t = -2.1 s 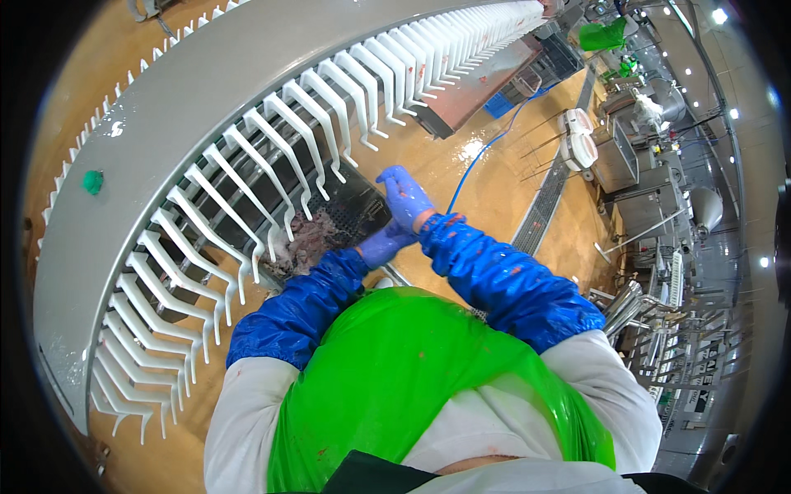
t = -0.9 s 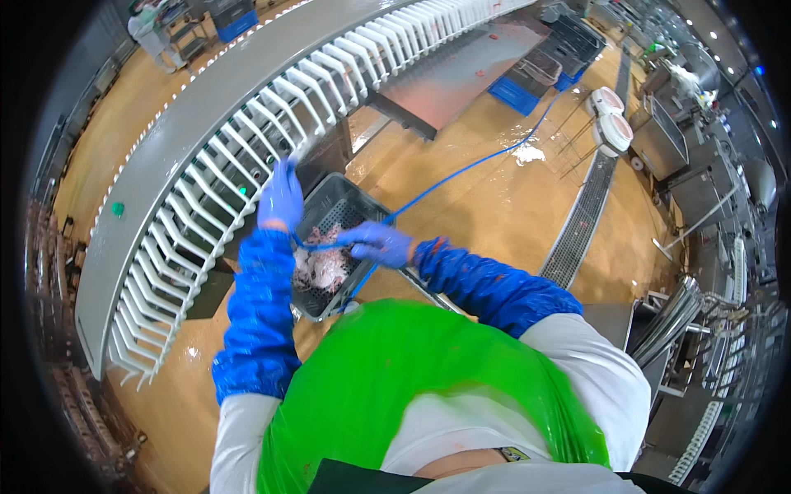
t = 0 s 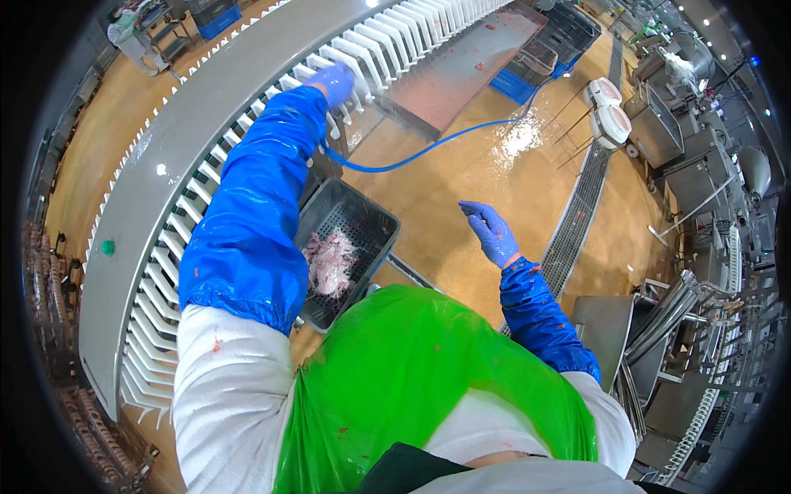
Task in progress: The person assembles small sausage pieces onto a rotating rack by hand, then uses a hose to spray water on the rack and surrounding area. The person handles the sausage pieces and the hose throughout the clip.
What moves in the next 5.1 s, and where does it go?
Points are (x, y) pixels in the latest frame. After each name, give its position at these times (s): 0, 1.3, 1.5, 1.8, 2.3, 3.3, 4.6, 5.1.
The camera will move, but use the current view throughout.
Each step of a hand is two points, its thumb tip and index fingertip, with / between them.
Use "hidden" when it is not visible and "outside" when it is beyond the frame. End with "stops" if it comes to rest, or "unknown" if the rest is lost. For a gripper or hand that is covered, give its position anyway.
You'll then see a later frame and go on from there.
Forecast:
blue water hose with spray nozzle: (383, 169) (456, 120) (457, 116) (464, 108) (471, 93) (493, 81) (498, 68) (511, 63)
left hand: (351, 58)/(345, 56) (413, 21)/(408, 23) (412, 13)/(406, 18) (425, 13)/(419, 17) outside outside outside outside
right hand: (475, 222)/(469, 209) (577, 203)/(573, 197) (580, 189)/(576, 184) (571, 167)/(567, 162) (567, 148)/(563, 143) (586, 146)/(582, 143) (579, 107)/(575, 106) (587, 104)/(583, 104)

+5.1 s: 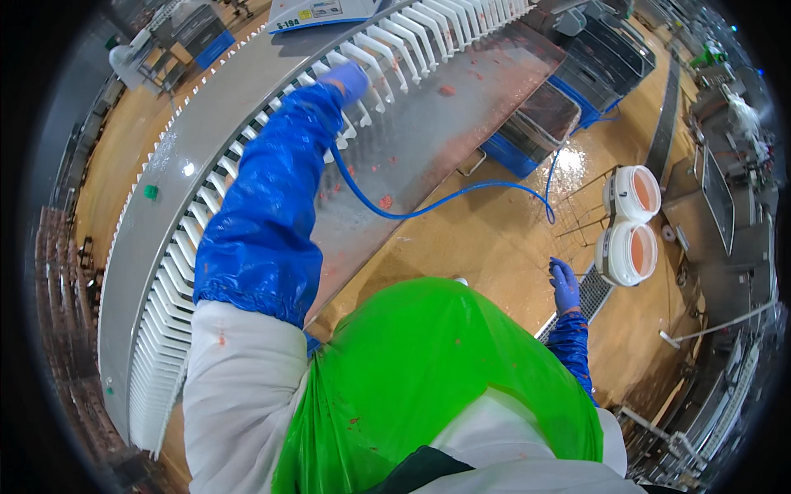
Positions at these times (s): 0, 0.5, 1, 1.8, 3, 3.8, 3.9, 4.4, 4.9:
blue water hose with spray nozzle: (402, 217) (422, 195) (424, 184) (469, 158) (455, 217) (402, 171) (400, 179) (358, 235) (336, 263)
left hand: (362, 74)/(356, 76) (365, 54)/(361, 54) (388, 44)/(385, 44) (422, 150)/(413, 144) (418, 192)/(387, 192) (396, 340)/(393, 332) (419, 372)/(414, 364) (455, 429)/(452, 419) (431, 452)/(427, 442)
right hand: (555, 269)/(553, 260) (544, 199)/(539, 192) (526, 166)/(522, 160) (439, 104)/(433, 98) (384, 186)/(384, 192) (263, 201)/(259, 206) (249, 208)/(244, 213) (204, 268)/(201, 267) (167, 306)/(167, 302)

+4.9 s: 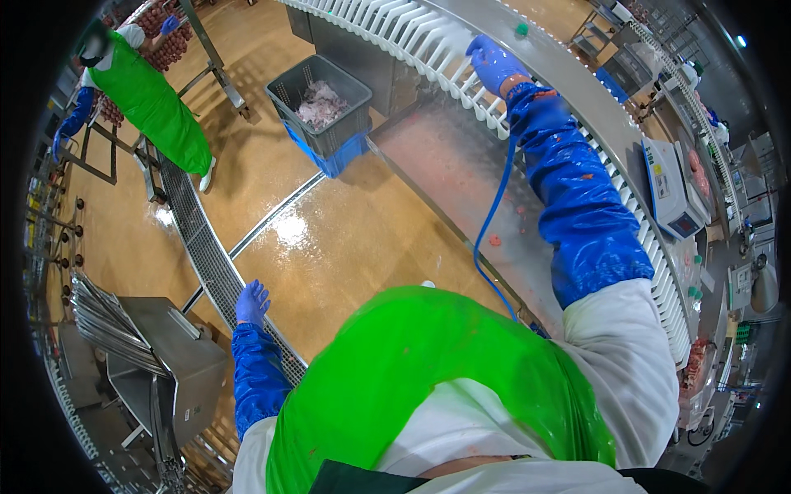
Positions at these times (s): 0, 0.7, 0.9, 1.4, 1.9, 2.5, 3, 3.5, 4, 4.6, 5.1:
blue water hose with spray nozzle: (492, 212) (466, 159) (447, 141) (399, 115) (361, 108) (352, 92) (331, 56) (310, 45) (292, 33) (284, 46) (357, 140)
left hand: (248, 284)/(257, 281) (233, 267)/(242, 264) (233, 277)/(243, 276) (214, 286)/(221, 286) (187, 238)/(190, 241) (184, 255)/(192, 258) (190, 174)/(195, 179) (201, 132)/(206, 137) (219, 65)/(224, 70) (252, 19)/(260, 21) (313, 32)/(319, 34)
right hand: (473, 54)/(470, 53) (417, 35)/(416, 34) (403, 24)/(403, 26) (357, 2)/(359, 2) (327, 9)/(331, 8) (313, 2)/(317, 3) outside outside outside outside (347, 125)/(349, 126)

